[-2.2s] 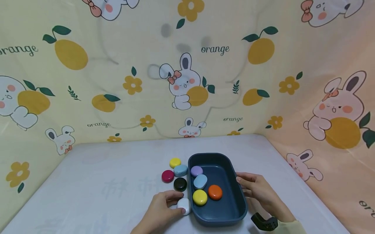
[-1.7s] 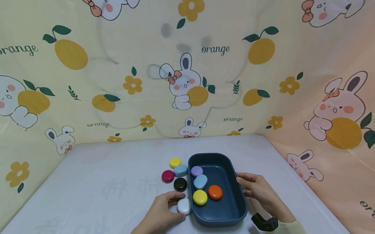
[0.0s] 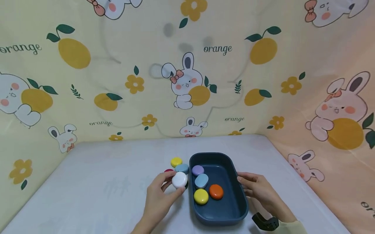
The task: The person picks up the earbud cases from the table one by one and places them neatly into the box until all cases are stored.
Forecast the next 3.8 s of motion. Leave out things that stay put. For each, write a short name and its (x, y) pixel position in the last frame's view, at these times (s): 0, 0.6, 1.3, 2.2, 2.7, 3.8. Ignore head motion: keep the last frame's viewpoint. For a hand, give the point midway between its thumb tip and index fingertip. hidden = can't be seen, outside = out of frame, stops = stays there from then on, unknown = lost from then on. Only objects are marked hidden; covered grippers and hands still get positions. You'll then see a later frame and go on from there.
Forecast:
white earbud case: (180, 180) (202, 183) (213, 213) stops
left hand: (185, 180) (208, 183) (200, 175) (184, 182) (186, 185) (191, 184)

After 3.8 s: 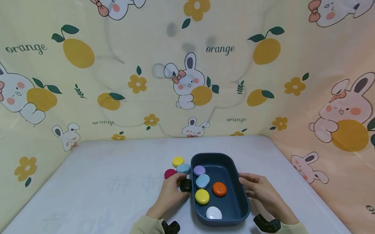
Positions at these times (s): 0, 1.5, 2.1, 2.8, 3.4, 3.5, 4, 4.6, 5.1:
black earbud case: (186, 185) (185, 184) (184, 181) (183, 175) (198, 172) (202, 173) (219, 187) (231, 217) (231, 217)
left hand: (192, 184) (191, 183) (189, 180) (188, 173) (203, 169) (207, 171) (225, 179) (190, 159) (176, 170)

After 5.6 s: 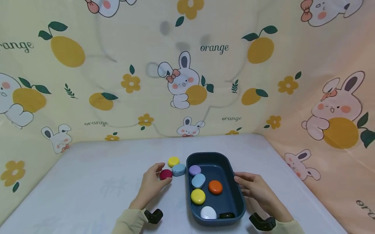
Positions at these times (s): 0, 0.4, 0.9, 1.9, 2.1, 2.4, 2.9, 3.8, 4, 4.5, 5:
crimson earbud case: (166, 175) (166, 175) (166, 175) (166, 173) (166, 171) (165, 169) (165, 168) (191, 169) (195, 171) (205, 182) (225, 198)
left hand: (172, 171) (171, 173) (170, 174) (170, 172) (170, 170) (170, 169) (170, 167) (196, 167) (201, 170) (210, 180) (185, 161)

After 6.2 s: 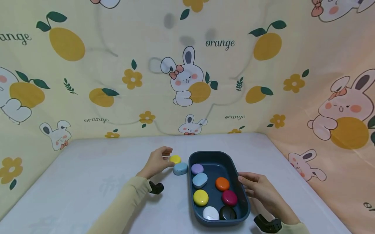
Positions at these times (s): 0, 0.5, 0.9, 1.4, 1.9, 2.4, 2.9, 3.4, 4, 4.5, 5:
yellow earbud case: (175, 160) (175, 160) (176, 160) (176, 160) (173, 159) (176, 154) (191, 166) (206, 180) (216, 188) (214, 193) (214, 193)
left hand: (177, 156) (179, 157) (179, 159) (179, 159) (177, 158) (180, 153) (195, 165) (212, 179) (222, 183) (215, 171) (190, 152)

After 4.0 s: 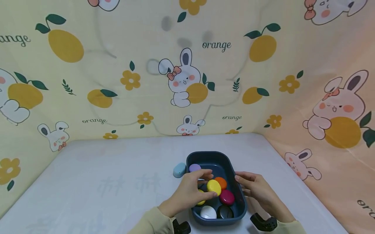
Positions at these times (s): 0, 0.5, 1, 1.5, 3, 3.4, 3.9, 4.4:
light blue earbud case: (179, 170) (179, 170) (179, 170) (179, 170) (178, 170) (177, 164) (182, 157) (197, 163)
left hand: (219, 182) (212, 170) (187, 152) (179, 159) (184, 169) (181, 163) (187, 156) (203, 163)

